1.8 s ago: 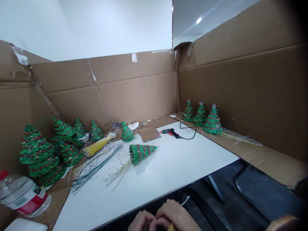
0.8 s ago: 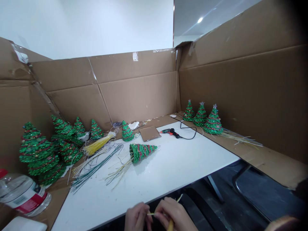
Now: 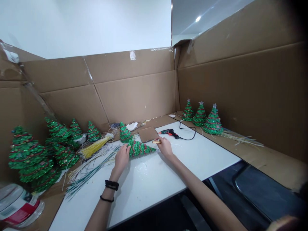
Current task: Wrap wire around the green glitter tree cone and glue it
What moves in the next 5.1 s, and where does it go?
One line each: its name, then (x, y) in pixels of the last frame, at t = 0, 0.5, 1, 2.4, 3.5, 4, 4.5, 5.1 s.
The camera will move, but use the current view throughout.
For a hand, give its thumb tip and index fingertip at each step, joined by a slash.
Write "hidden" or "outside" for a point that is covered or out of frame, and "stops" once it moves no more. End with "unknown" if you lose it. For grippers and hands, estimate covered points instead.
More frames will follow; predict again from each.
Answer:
green glitter Christmas tree cone: (140, 150) (141, 146) (140, 143) (138, 144) (137, 149) (139, 147) (140, 149) (137, 146)
wooden-handled tool: (156, 142) (155, 146) (154, 146) (157, 141) (157, 141) (158, 138) (160, 138) (149, 144)
left hand: (129, 147)/(129, 148) (132, 137)/(131, 142) (134, 132)/(132, 137) (127, 143)/(128, 142) (124, 141)/(127, 145) (128, 147)/(129, 149) (129, 145)/(128, 151) (133, 143)/(132, 147)
right hand: (158, 142)/(155, 141) (157, 146)/(154, 145) (157, 147)/(154, 145) (156, 143)/(154, 142) (156, 143)/(154, 142) (156, 140)/(156, 141) (157, 138)/(157, 140) (152, 143)/(147, 143)

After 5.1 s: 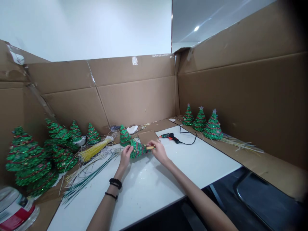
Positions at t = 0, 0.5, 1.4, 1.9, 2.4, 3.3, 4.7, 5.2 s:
green glitter Christmas tree cone: (138, 150) (137, 151) (136, 152) (140, 151) (138, 152) (140, 154) (143, 152) (143, 152)
wooden-handled tool: (150, 148) (143, 148) (141, 155) (150, 146) (143, 152) (145, 149) (169, 141) (168, 136)
hot glue gun: (170, 137) (170, 137) (170, 137) (170, 137) (170, 137) (170, 137) (170, 137) (165, 131)
left hand: (133, 146)/(132, 150) (134, 148)/(135, 151) (136, 150)/(136, 151) (134, 152)/(133, 154) (134, 152)/(135, 154) (139, 152)/(138, 155) (138, 151)/(138, 154) (139, 151)/(140, 153)
right hand: (153, 147)/(147, 146) (144, 149)/(141, 150) (142, 150)/(136, 147) (151, 141)/(147, 140) (146, 147)/(139, 144) (142, 144)/(144, 149) (169, 139)/(172, 136) (166, 135)/(169, 131)

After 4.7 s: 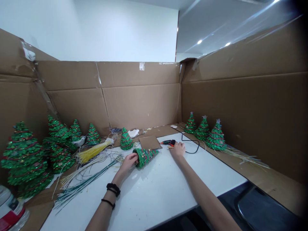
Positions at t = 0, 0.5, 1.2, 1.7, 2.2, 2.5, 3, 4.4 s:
wooden-handled tool: (171, 147) (169, 142) (159, 148) (159, 148) (159, 148) (166, 142) (172, 145) (146, 153)
hot glue gun: (171, 142) (167, 136) (150, 143) (150, 144) (151, 143) (159, 136) (171, 142) (172, 143)
right hand: (170, 145)/(174, 143) (167, 140)/(171, 137) (154, 148)/(153, 142) (156, 146)/(153, 141) (157, 146)/(153, 141) (164, 140)/(163, 135) (171, 145)/(175, 144) (142, 152)/(140, 150)

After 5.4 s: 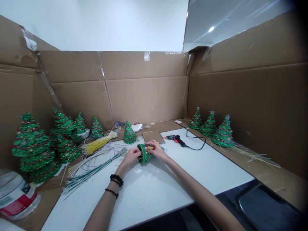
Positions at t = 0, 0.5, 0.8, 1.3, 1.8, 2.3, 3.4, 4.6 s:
wooden-handled tool: (150, 148) (150, 148) (162, 140) (162, 142) (163, 141) (159, 140) (158, 141) (162, 143)
left hand: (144, 152)/(138, 155) (143, 152)/(139, 155) (144, 152)/(144, 154) (146, 151)/(147, 150) (146, 151)/(147, 150) (145, 147)/(143, 153) (144, 148)/(145, 153) (146, 146)/(142, 152)
right hand: (145, 148)/(144, 145) (145, 148)/(144, 145) (158, 137)/(153, 138) (156, 137)/(153, 147) (154, 139)/(155, 148) (151, 141)/(152, 151) (148, 142)/(151, 151) (158, 138)/(157, 141)

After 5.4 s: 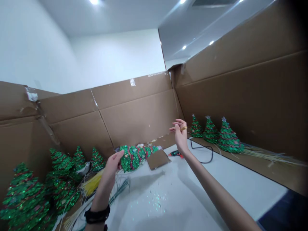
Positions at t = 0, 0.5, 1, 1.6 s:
green glitter Christmas tree cone: (136, 157) (145, 139) (154, 143) (156, 143)
wooden-handled tool: (183, 128) (173, 139) (189, 146) (190, 154)
left hand: (126, 152)/(126, 159) (131, 149)/(133, 143) (136, 154)/(137, 145) (139, 153)/(138, 145)
right hand: (177, 125)/(176, 122) (167, 124)/(160, 122) (183, 126)/(174, 124) (184, 130)/(177, 125)

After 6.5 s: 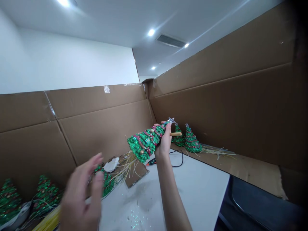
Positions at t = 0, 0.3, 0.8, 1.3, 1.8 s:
green glitter Christmas tree cone: (148, 142) (145, 143) (166, 136) (226, 138) (216, 141)
wooden-handled tool: (175, 134) (173, 133) (197, 128) (209, 129) (210, 137)
left hand: (113, 174)/(111, 156) (136, 166)/(128, 152) (157, 162)/(158, 159) (262, 154)/(273, 153) (271, 164)/(289, 163)
right hand: (170, 122)/(162, 123) (168, 121)/(160, 124) (191, 114)/(183, 116) (204, 122)/(202, 122) (204, 129)/(203, 128)

